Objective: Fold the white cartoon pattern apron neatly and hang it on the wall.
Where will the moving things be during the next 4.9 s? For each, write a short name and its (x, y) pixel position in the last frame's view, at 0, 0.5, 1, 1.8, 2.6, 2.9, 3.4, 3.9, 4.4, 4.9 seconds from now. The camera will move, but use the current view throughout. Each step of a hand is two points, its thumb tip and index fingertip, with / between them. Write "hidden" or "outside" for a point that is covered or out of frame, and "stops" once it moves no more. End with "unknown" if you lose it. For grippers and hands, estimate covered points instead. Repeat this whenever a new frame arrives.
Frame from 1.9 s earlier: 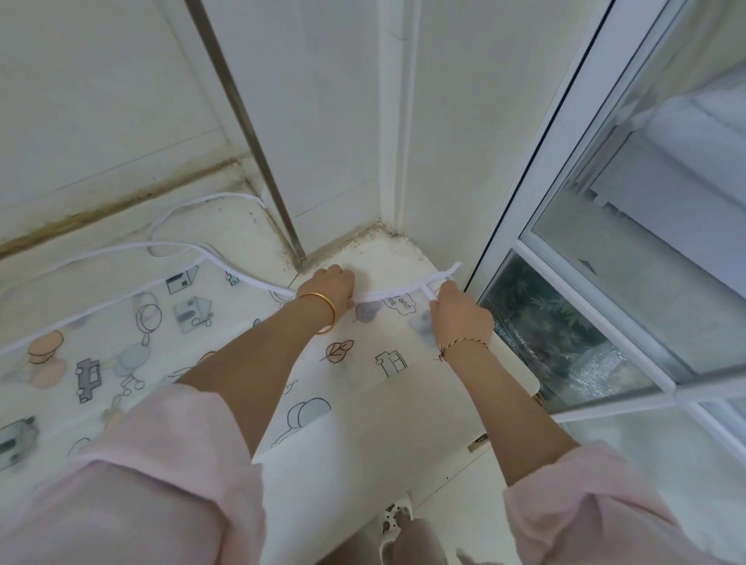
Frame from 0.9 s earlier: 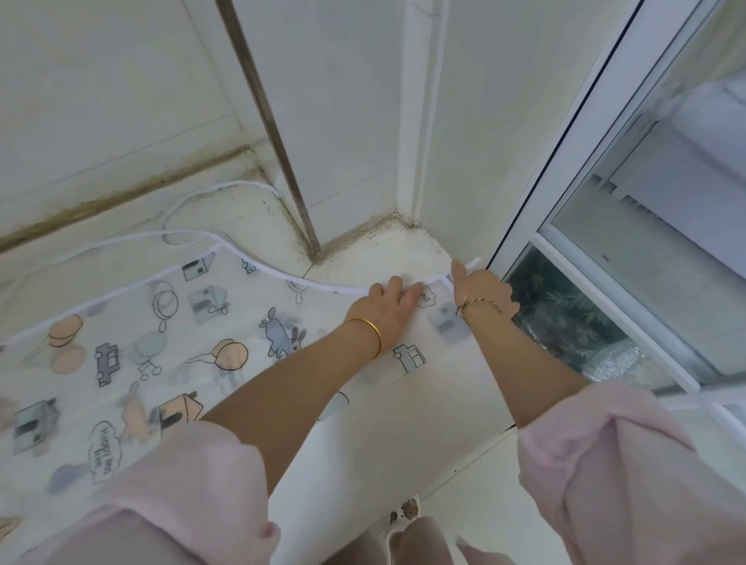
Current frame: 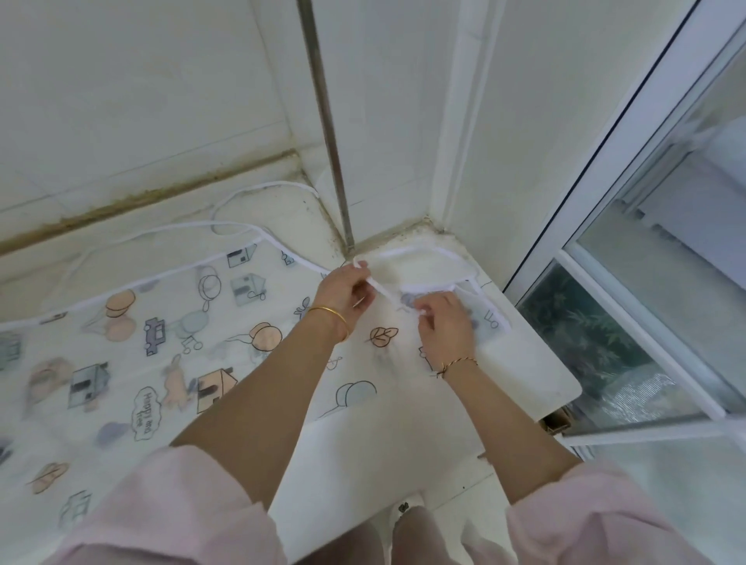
white cartoon pattern apron: (210, 355) (198, 359) (197, 359) (200, 358) (202, 355) (201, 355) (199, 357) (196, 358) (202, 370) (206, 374)
left hand: (370, 275)/(370, 269) (348, 285)/(353, 284) (338, 314)/(349, 301) (323, 304)/(329, 301) (358, 307)/(357, 297) (357, 307)/(359, 297) (356, 325)/(354, 323) (343, 311)/(339, 316) (153, 309)/(158, 288) (96, 319)/(91, 292)
right hand: (427, 317)/(418, 307) (442, 294)/(439, 305) (452, 294)/(440, 295) (451, 287)/(445, 294) (457, 285)/(458, 288) (457, 286)/(464, 284) (418, 303)/(411, 295) (402, 300)/(397, 291) (232, 289)/(234, 276) (166, 299)/(160, 269)

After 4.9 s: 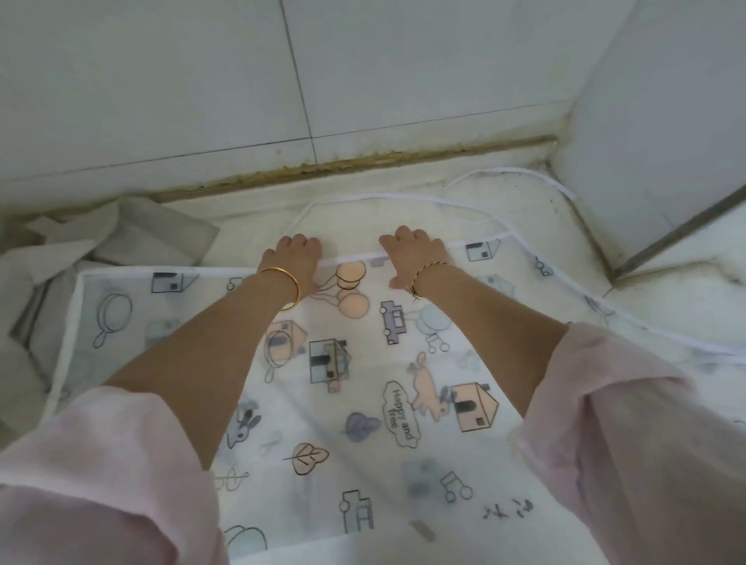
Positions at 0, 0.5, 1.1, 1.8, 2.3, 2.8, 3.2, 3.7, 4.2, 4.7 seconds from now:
white cartoon pattern apron: (425, 373) (422, 352) (461, 443) (429, 472) (423, 481) (407, 488) (416, 455) (414, 465) (409, 454) (429, 466)
left hand: (315, 283)/(310, 251) (275, 265)/(281, 256) (222, 446)/(265, 414) outside/(324, 533) (228, 544)/(228, 521) (190, 562)/(218, 524) (156, 469)/(143, 439) outside/(63, 446) (40, 468)/(39, 473) (361, 370)/(366, 350)
right hand: (394, 279)/(387, 243) (415, 253)/(405, 238) (478, 421)/(450, 396) (444, 520)/(418, 472) (316, 563)/(338, 490) (298, 434)/(317, 453) (318, 461)/(312, 439) (362, 543)/(338, 501) (378, 519)/(332, 508) (471, 452)/(449, 417)

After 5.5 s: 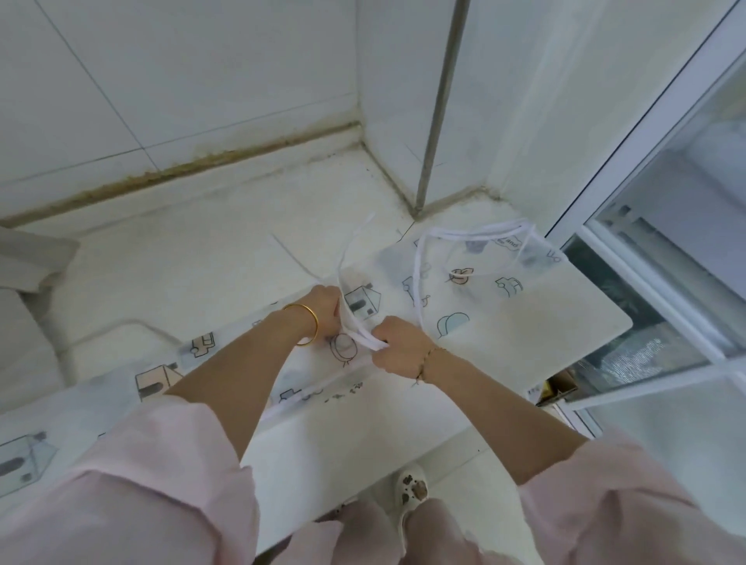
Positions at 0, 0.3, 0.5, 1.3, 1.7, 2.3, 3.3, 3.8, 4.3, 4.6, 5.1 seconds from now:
white cartoon pattern apron: (321, 355) (321, 354) (324, 348) (341, 332) (325, 341) (283, 366) (257, 380) (325, 287) (427, 280) (414, 279) (377, 282)
left hand: (333, 322)/(332, 314) (333, 326)/(333, 310) (369, 296)/(371, 289) (422, 332)/(418, 334) (414, 329)/(422, 329) (251, 329)/(262, 315) (76, 398)/(62, 395) (230, 247)/(243, 261) (346, 239)/(344, 242) (279, 282)/(292, 282) (268, 292)/(283, 258)
right hand: (381, 352)/(387, 354) (427, 399)/(459, 430) (476, 408)/(511, 445) (474, 308)/(473, 290) (424, 291)/(408, 279) (297, 364)/(288, 333) (277, 422)/(244, 345) (295, 414)/(301, 390) (399, 292)/(402, 300) (392, 290)/(387, 279) (363, 274)/(373, 254)

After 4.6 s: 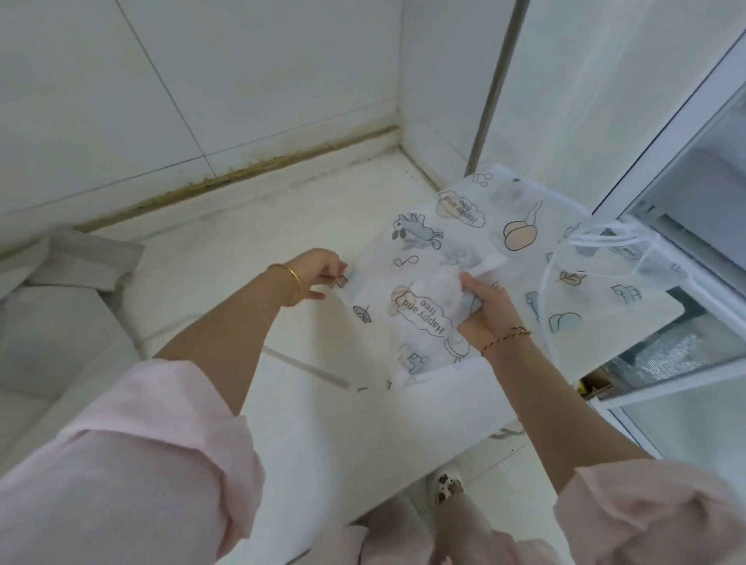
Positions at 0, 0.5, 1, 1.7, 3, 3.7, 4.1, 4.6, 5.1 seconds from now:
white cartoon pattern apron: (472, 268) (439, 271) (377, 271) (390, 283) (425, 317) (414, 322) (382, 326) (348, 302) (343, 300)
left hand: (340, 275)/(351, 275) (335, 283)/(346, 251) (280, 274)/(270, 275) (277, 304)/(245, 310) (405, 274)/(392, 267) (383, 278)/(372, 287) (339, 302)/(333, 315) (312, 267)/(303, 277) (292, 251)/(286, 253)
right hand: (454, 278)/(443, 269) (433, 261)/(429, 247) (385, 236)/(384, 224) (420, 274)/(426, 263) (484, 277)/(489, 273) (482, 291)/(501, 296) (415, 266)/(408, 264) (371, 219)/(385, 218) (356, 229)/(364, 234)

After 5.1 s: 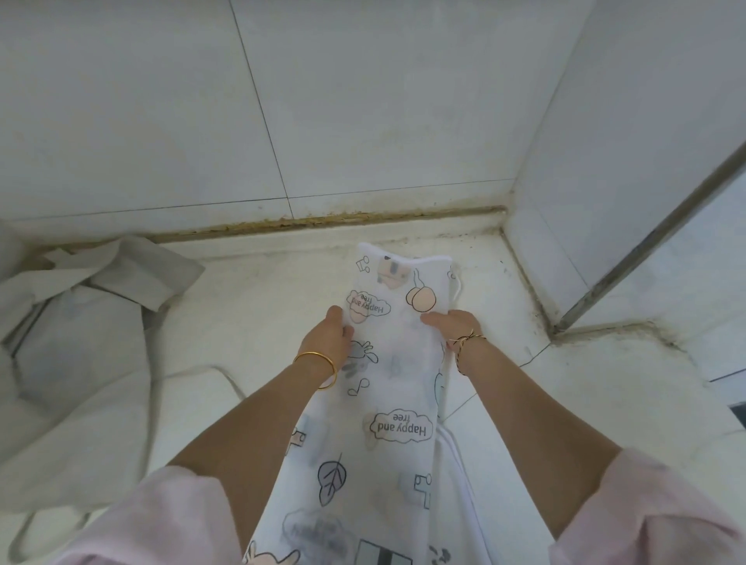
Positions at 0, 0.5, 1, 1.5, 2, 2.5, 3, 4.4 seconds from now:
white cartoon pattern apron: (382, 402) (386, 391) (387, 391) (391, 396) (392, 396) (399, 399) (395, 401) (393, 414)
left hand: (344, 325)/(337, 326) (347, 317)/(340, 315) (347, 315)/(340, 313) (354, 321)/(341, 318) (347, 336)/(358, 304) (351, 345)/(360, 305) (391, 395)/(388, 354) (354, 512)/(321, 526)
right hand: (424, 320)/(431, 330) (448, 292)/(450, 313) (421, 312)/(425, 321) (429, 320)/(441, 329) (448, 328)/(454, 289) (411, 367)/(427, 328) (413, 367)/(431, 320) (386, 424)/(392, 378)

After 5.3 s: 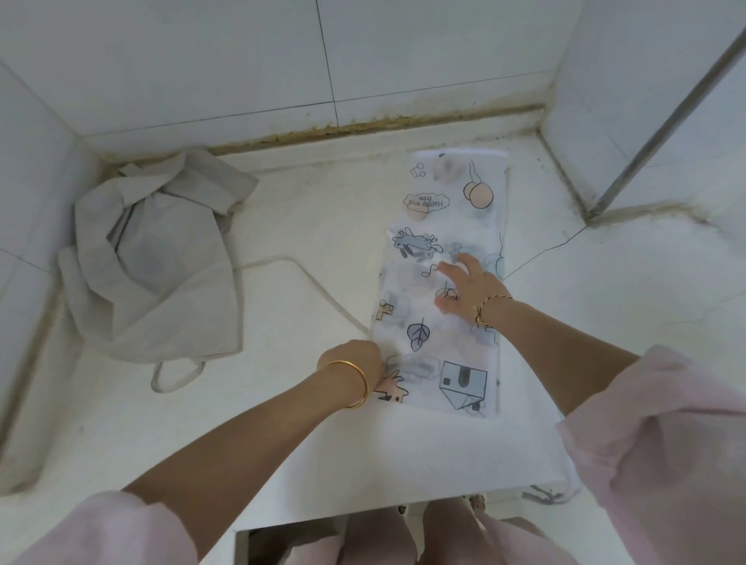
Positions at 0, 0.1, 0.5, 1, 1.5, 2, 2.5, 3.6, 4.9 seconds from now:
white cartoon pattern apron: (443, 277) (442, 278) (443, 278) (439, 278) (443, 262) (425, 276) (420, 276) (415, 290) (422, 325)
left hand: (377, 357)/(364, 370) (377, 358)/(365, 373) (357, 363)/(360, 347) (367, 349)/(413, 322) (412, 275)/(390, 302) (369, 255)/(392, 278) (390, 310)/(391, 309) (434, 273)/(428, 241) (408, 281)/(413, 251)
right hand: (438, 299)/(441, 262) (439, 299)/(442, 262) (438, 299)/(440, 262) (503, 274)/(473, 274) (522, 305)/(499, 300) (480, 304)/(486, 312) (474, 281)/(486, 293) (443, 269)/(434, 241) (445, 286)/(445, 253)

